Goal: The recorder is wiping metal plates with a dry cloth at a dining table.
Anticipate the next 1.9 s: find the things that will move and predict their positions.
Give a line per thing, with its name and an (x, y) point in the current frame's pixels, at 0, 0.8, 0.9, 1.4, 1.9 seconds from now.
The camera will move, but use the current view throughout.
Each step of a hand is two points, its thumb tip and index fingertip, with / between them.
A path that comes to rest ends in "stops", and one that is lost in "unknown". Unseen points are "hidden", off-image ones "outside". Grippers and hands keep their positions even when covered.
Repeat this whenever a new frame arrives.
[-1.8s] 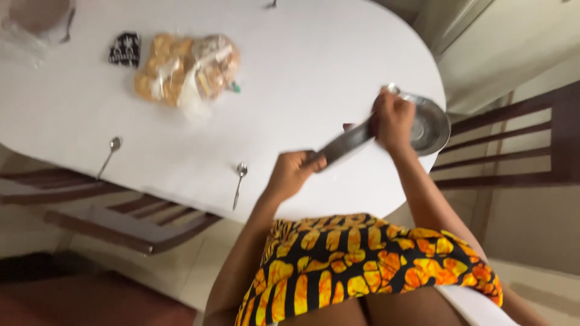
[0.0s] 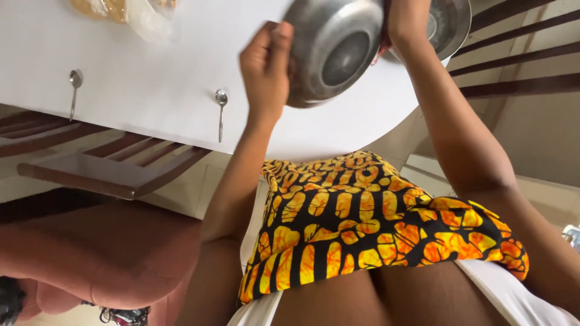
steel plate: (333, 50) (327, 70) (321, 84) (281, 39) (283, 56)
left hand: (285, 27)/(290, 50) (305, 71)/(296, 89) (323, 66)/(308, 83) (230, 57)/(241, 57) (226, 66)/(261, 51)

